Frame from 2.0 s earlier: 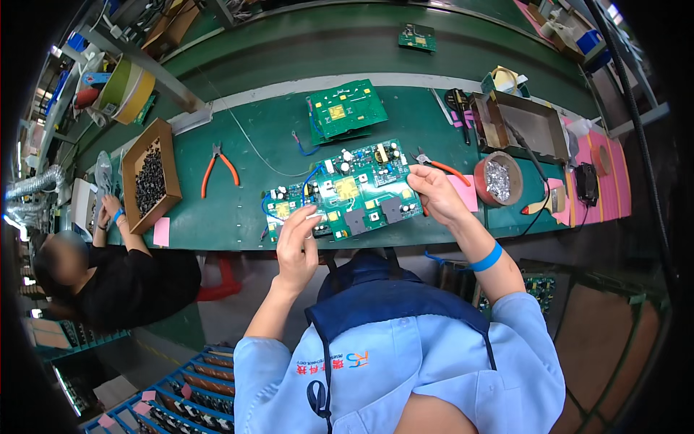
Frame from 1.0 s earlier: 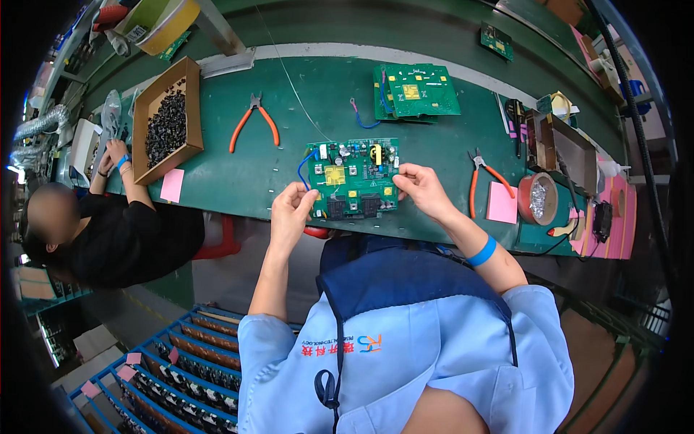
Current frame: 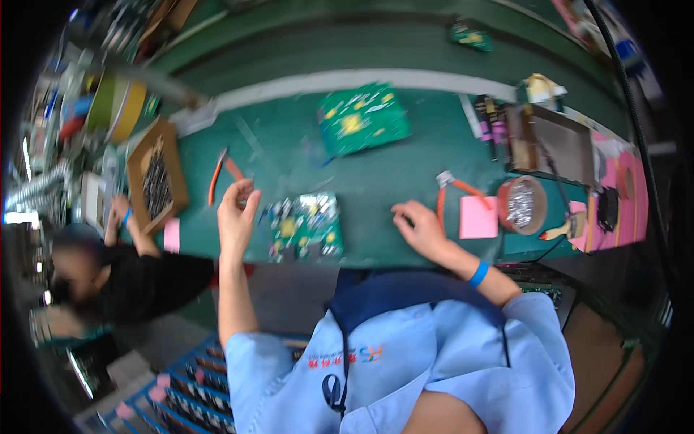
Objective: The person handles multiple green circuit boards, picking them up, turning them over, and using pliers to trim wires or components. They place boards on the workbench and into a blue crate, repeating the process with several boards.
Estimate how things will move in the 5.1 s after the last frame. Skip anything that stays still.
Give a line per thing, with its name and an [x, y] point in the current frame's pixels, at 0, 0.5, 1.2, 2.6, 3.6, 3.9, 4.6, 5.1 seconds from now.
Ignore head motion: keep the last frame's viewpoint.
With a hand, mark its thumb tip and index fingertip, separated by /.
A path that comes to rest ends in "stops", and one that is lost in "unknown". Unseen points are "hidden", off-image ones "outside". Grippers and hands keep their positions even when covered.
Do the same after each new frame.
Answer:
green circuit board: [471, 36] [471, 36] [463, 30] [350, 183] [353, 182] [353, 179] [344, 187] [340, 187]
left hand: [257, 192]/[250, 183] [457, 54]/[448, 53] [432, 13]/[430, 15] [292, 138]/[317, 135] [294, 141]/[318, 139] [297, 143]/[319, 140] [281, 162]/[302, 150] [280, 156]/[300, 144]
right hand: [395, 223]/[394, 210] [426, 225]/[434, 202] [427, 225]/[433, 204] [416, 185]/[395, 180] [417, 178]/[396, 176] [418, 179]/[396, 179] [410, 191]/[391, 178] [407, 192]/[387, 183]

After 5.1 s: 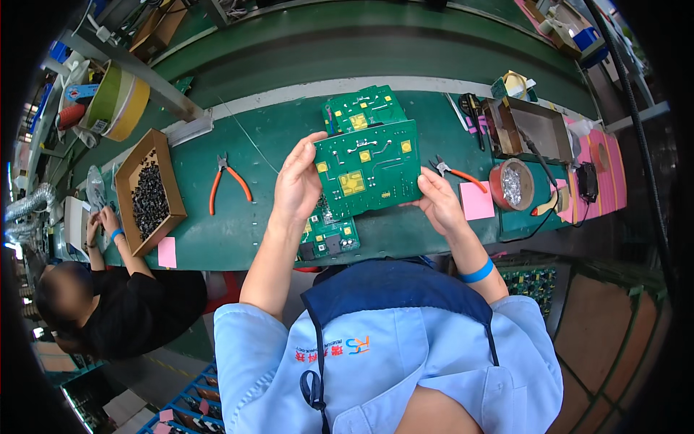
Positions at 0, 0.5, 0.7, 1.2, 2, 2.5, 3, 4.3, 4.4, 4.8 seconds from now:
green circuit board: [368, 169] [358, 174] [358, 173] [355, 182] [353, 195] [312, 226] [317, 232] stops
green circuit board: [365, 109] [365, 109] [365, 109] [365, 109] [365, 109] [365, 109] [365, 109] [358, 121] [357, 125] [353, 139]
left hand: [307, 143]/[325, 133] [305, 142]/[321, 137] [306, 144]/[320, 138] [297, 140]/[331, 154] [318, 236]/[319, 201] [303, 270]/[300, 247] [290, 258]/[283, 238] [312, 140]/[310, 126] [313, 137]/[318, 123] [306, 145]/[318, 131]
right hand: [422, 175]/[401, 169] [413, 176]/[392, 173] [413, 176]/[390, 173] [411, 180]/[389, 176] [398, 162]/[379, 164] [352, 216]/[347, 204] [371, 190]/[371, 175] [406, 143]/[401, 126] [406, 146]/[401, 129] [400, 157]/[395, 141]

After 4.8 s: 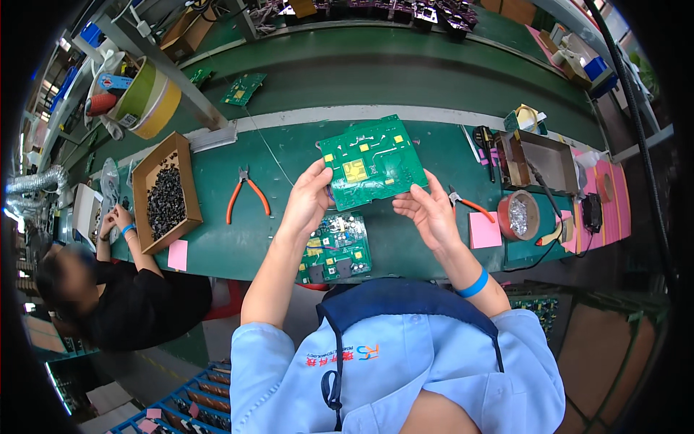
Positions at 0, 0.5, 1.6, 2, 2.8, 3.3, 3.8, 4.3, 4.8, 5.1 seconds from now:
green circuit board: [373, 165] [367, 175] [354, 186] [345, 196] [327, 237] [329, 246] stops
green circuit board: hidden [380, 140] [380, 140] [380, 140] [380, 140] [380, 140] [380, 140] [377, 140] [353, 159] [354, 173]
left hand: [330, 167]/[341, 155] [326, 174]/[336, 163] [318, 186]/[328, 183] [308, 198]/[319, 199] [291, 253]/[280, 228] [284, 254]/[278, 228] [300, 241]/[292, 216] [297, 237]/[280, 209] [313, 162]/[319, 154] [316, 170]/[326, 159]
right hand: [416, 185]/[412, 169] [413, 192]/[406, 179] [400, 208]/[396, 184] [392, 215]/[386, 191] [363, 233]/[358, 207] [376, 228]/[375, 207] [412, 149]/[410, 149] [408, 152]/[403, 150] [406, 178]/[396, 170] [405, 198]/[396, 188]

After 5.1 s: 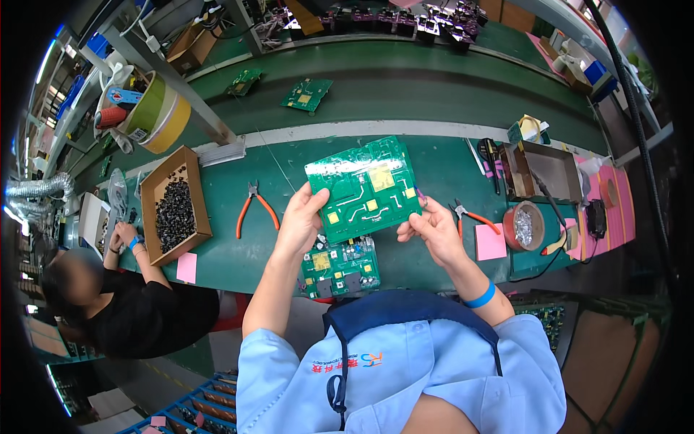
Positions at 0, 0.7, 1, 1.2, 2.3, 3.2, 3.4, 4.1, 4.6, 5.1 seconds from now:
green circuit board: [363, 191] [365, 199] [364, 199] [363, 200] [365, 200] [363, 205] [364, 205] [379, 165] stops
thin silver solder wire: [279, 165] [279, 165] [279, 165] [279, 165] [279, 165] [279, 165] [279, 165] [279, 165] [304, 173] [321, 164]
left hand: [327, 188]/[336, 177] [326, 193]/[337, 184] [326, 192]/[336, 183] [326, 192]/[335, 183] [325, 193]/[338, 188] [331, 202]/[337, 191] [331, 202]/[336, 191] [355, 165]/[347, 156] [335, 225]/[330, 219] [340, 217]/[334, 214]
right hand: [413, 215]/[404, 204] [417, 202]/[406, 218] [416, 198]/[405, 214] [415, 197]/[405, 213] [418, 198]/[406, 212] [417, 204]/[403, 221] [416, 205]/[403, 223] [410, 177]/[408, 186] [540, 205]/[532, 204] [568, 213]/[559, 207]

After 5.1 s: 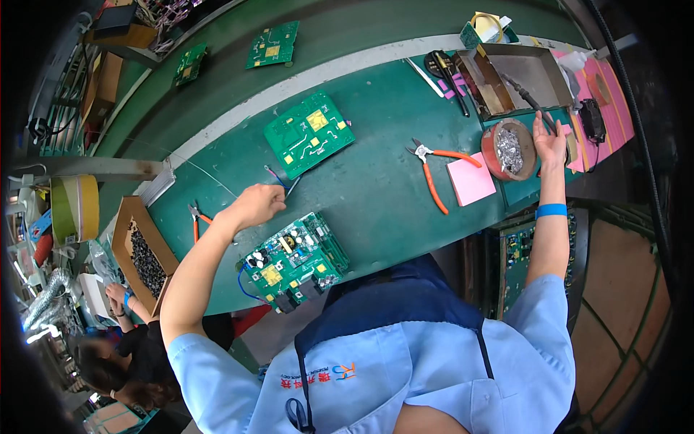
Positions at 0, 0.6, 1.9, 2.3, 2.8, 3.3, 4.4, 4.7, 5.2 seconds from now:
green circuit board: [309, 133] [309, 133] [309, 133] [309, 133] [311, 135] [264, 130] [289, 264] stops
soldering iron with dark handle: [536, 106] [485, 164] [421, 173] [534, 105] [526, 100] [523, 96] [527, 100] stops
thin silver solder wire: [217, 182] [220, 129] [214, 139] [177, 187] [195, 203] stops
left hand: [284, 207]/[276, 206] [326, 157]/[323, 155] [322, 154]/[318, 154] [235, 152]/[231, 146] [286, 148]/[286, 150] [235, 155]/[233, 142] [257, 290]/[257, 288] [239, 284]/[238, 282] [272, 272]/[261, 242]
right hand: [561, 122]/[548, 114] [467, 152]/[474, 149] [403, 168]/[411, 155] [564, 132]/[543, 119] [556, 121]/[539, 113] [551, 111]/[534, 101] [338, 266]/[334, 251] [349, 199]/[344, 189] [386, 25]/[383, 27]

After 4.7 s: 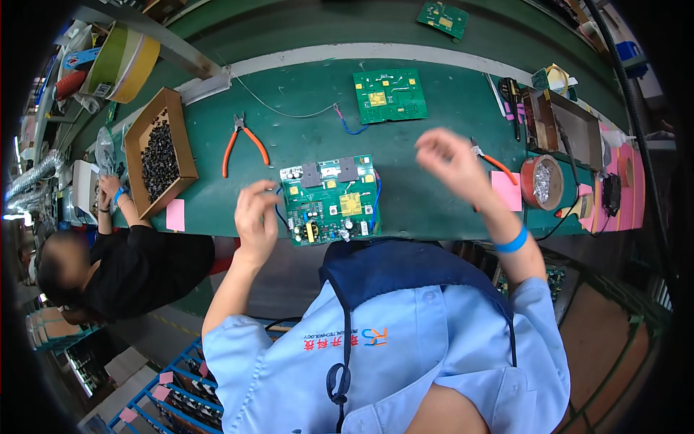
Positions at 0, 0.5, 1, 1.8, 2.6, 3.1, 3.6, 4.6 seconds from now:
green circuit board: [442, 18] [442, 18] [465, 22] [465, 0] [440, 88] [459, 91] [454, 98] [423, 99]
left hand: [273, 199]/[277, 195] [315, 198]/[316, 165] [317, 198]/[319, 167] [296, 122]/[293, 104] [353, 72]/[374, 86] [367, 109]/[380, 108] [361, 95]/[379, 108] [362, 105]/[373, 118]
right hand: [421, 156]/[420, 146] [480, 41]/[476, 42] [473, 45]/[469, 46] [468, 48]/[468, 43] [475, 119]/[459, 98] [493, 100]/[471, 84] [485, 94]/[462, 81] [458, 91]/[435, 77]

